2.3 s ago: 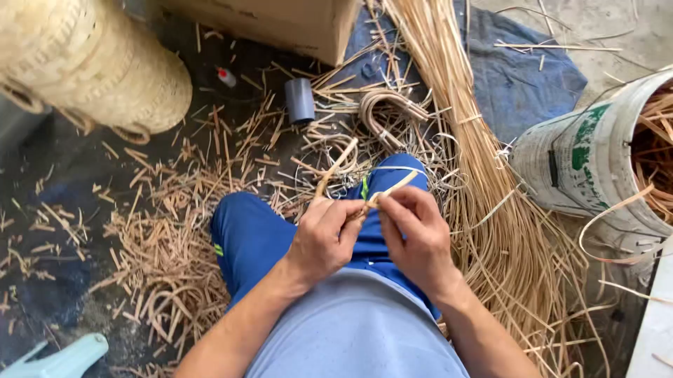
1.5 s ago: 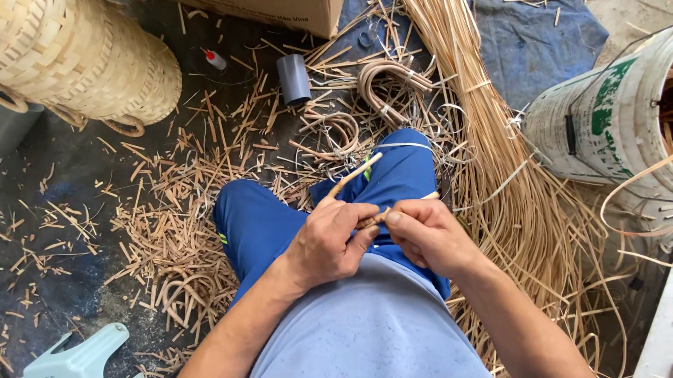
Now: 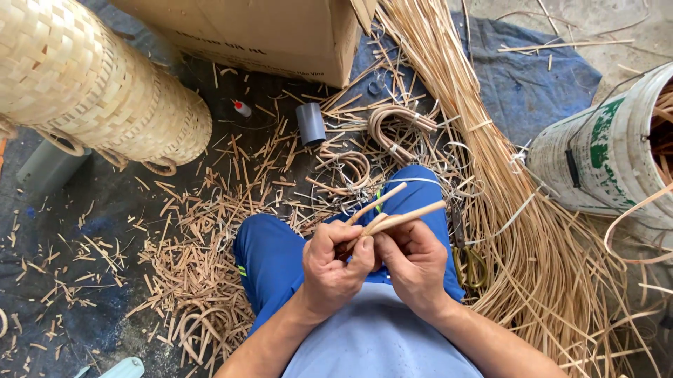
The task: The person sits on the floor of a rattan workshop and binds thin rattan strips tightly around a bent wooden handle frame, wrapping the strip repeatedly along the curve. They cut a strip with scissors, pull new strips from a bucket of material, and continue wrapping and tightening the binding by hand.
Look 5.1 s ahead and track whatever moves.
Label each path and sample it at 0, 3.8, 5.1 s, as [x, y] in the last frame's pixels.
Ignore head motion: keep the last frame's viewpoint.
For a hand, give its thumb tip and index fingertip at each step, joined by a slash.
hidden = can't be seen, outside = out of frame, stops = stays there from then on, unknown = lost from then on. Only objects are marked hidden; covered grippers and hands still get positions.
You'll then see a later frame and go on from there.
strip-wrapped U-shaped rattan handle: [363, 229] hidden [299, 243]
left hand: [369, 239]/[354, 233] [330, 305]/[347, 293] [270, 263]/[270, 233]
right hand: [384, 239]/[381, 227] [399, 282]/[423, 288] [476, 223]/[470, 235]

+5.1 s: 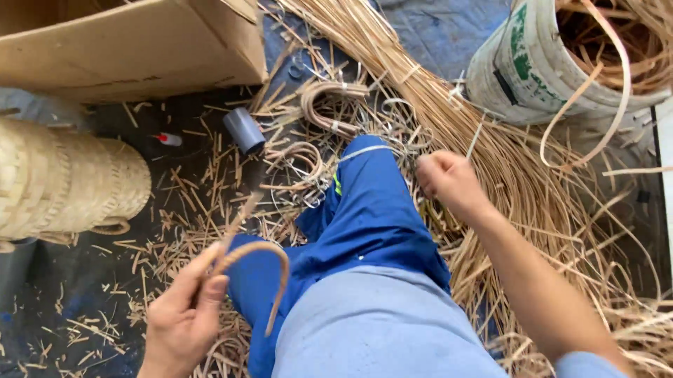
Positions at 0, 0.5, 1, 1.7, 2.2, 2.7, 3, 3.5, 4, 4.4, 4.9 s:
strip-wrapped U-shaped rattan handle: [252, 248] [224, 214] [216, 205] [250, 211] [213, 235] hidden hidden hidden hidden hidden hidden
yellow-handled scissors: hidden [433, 202] [464, 192] [321, 187] [406, 139] hidden hidden hidden hidden hidden hidden
bare U-shaped rattan handle: [305, 161] [305, 161] [305, 161] [305, 161] [305, 161] [305, 161] [305, 161] [299, 151] [287, 161] [286, 193] [269, 195]
bare U-shaped rattan handle: [297, 161] [297, 161] [297, 161] [297, 161] [297, 161] [297, 161] [297, 161] [289, 154] [277, 165] [254, 185] [254, 184]
left hand: [229, 278]/[220, 249] [231, 252]/[219, 221] [223, 241]/[215, 218] [249, 244]/[226, 218] [214, 257]/[208, 246] [151, 359]/[133, 364] [206, 290]/[193, 288] [276, 253]/[263, 244] [267, 233]/[261, 226] [281, 203]/[284, 197] [279, 206]/[278, 201]
right hand: [420, 169]/[420, 181] [428, 218]/[444, 207] [454, 224]/[457, 198] [314, 210]/[301, 179] [380, 167]/[384, 150] [450, 182]/[455, 175] [428, 179]/[438, 179] [309, 143]/[318, 129] [300, 172]/[306, 163] [300, 218]/[297, 203] [287, 215]/[286, 208]

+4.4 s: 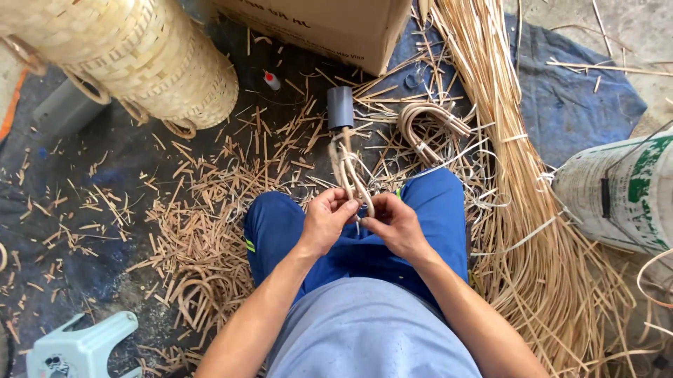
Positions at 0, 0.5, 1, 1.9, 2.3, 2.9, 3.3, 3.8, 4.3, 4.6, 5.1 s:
bare U-shaped rattan handle: [360, 193] [346, 187] [380, 180] [429, 177] [564, 204] [576, 206] [572, 251] [588, 216] [514, 190] [486, 193] [464, 191]
long thin rattan strip: hidden hidden outside [654, 235] [639, 235] [585, 197] [611, 227] [647, 275] outside outside outside
left hand: [354, 201]/[357, 196] [348, 201]/[347, 196] [355, 198]/[362, 195] [439, 201]/[448, 199] [556, 257]/[573, 226] [568, 242]/[563, 247] [587, 208]/[581, 223] [588, 226]/[604, 223] [513, 225]/[520, 225] [498, 216]/[505, 217] [475, 221]/[481, 219]
right hand: [362, 222]/[367, 208] [358, 214]/[358, 207] [398, 210]/[401, 201] [670, 259]/[662, 243] outside [605, 246]/[594, 214] outside outside outside outside outside

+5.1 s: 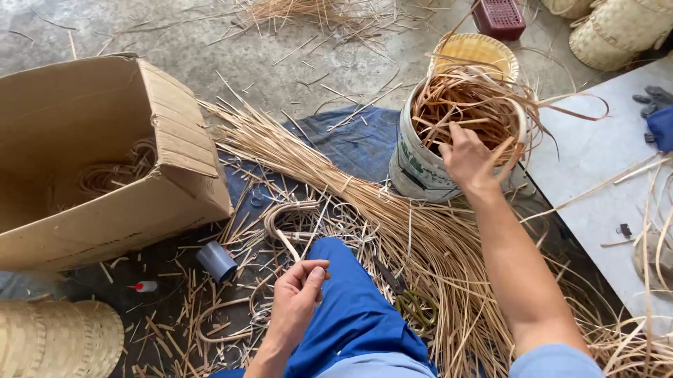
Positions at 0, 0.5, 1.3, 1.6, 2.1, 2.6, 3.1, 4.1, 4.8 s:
bare U-shaped rattan handle: [297, 260] [289, 280] [288, 279] [295, 251] [380, 224] [357, 269] [348, 233] [382, 224] [380, 227]
long thin rattan strip: [507, 160] [557, 186] [543, 117] [440, 178] [401, 167] [375, 174] [397, 168] [438, 186] [405, 205]
left hand: [321, 272]/[328, 266] [303, 274]/[310, 267] [306, 277]/[313, 271] [336, 273]/[336, 251] [399, 260]/[400, 253] [343, 267]/[349, 270] [371, 267]/[378, 254] [392, 245]/[388, 229] [393, 249]/[383, 251]
right hand: [443, 139]/[453, 129] [472, 123]/[475, 127] [476, 137]/[476, 140] [393, 228]/[396, 228] [414, 232]/[415, 221] [433, 167]/[436, 146] [451, 172]/[452, 167] [413, 221]/[409, 208] [424, 164]/[424, 142]

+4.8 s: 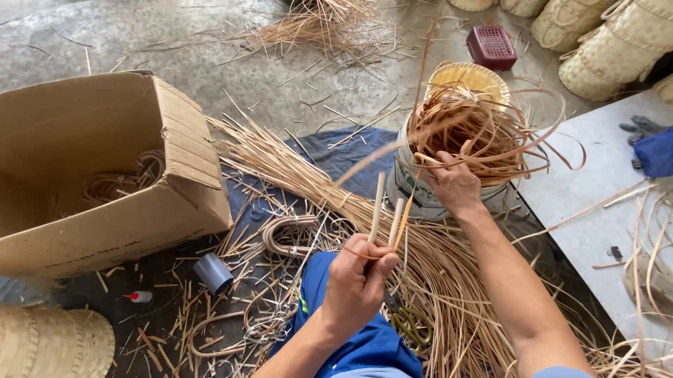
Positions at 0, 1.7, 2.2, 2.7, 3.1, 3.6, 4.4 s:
bare U-shaped rattan handle: [383, 233] hidden hidden [233, 357] [237, 241] [337, 248] [180, 290]
long thin rattan strip: [405, 215] [342, 195] [294, 262] [307, 273] [344, 179] [359, 170] [297, 215]
right hand: [423, 178]/[424, 157] [381, 244]/[374, 247] [388, 161]/[368, 162] outside/[474, 13] [311, 216]/[311, 226] [392, 170]/[395, 154] [400, 137]/[411, 131]

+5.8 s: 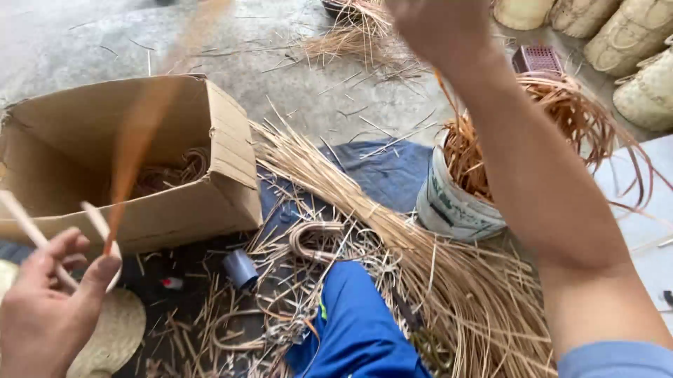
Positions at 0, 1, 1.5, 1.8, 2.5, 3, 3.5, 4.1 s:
bare U-shaped rattan handle: [84, 257] [329, 168] [368, 189] [336, 224] [249, 322] outside [133, 363] [256, 344]
long thin rattan strip: [137, 136] [392, 153] [402, 147] [337, 153] [283, 282] [299, 293] [318, 249] [281, 343]
left hand: [116, 252]/[90, 235] [354, 179]/[346, 184] [377, 164]/[371, 180] [271, 105]/[255, 122] [260, 353]/[258, 351] outside outside/[167, 367] [257, 357]/[264, 363]
right hand: [391, 12]/[395, 18] [333, 217]/[335, 208] [412, 175]/[416, 159] [441, 152]/[448, 122] [302, 229]/[295, 233] [349, 194]/[349, 195] [355, 197]/[353, 189] [292, 339]/[282, 328]

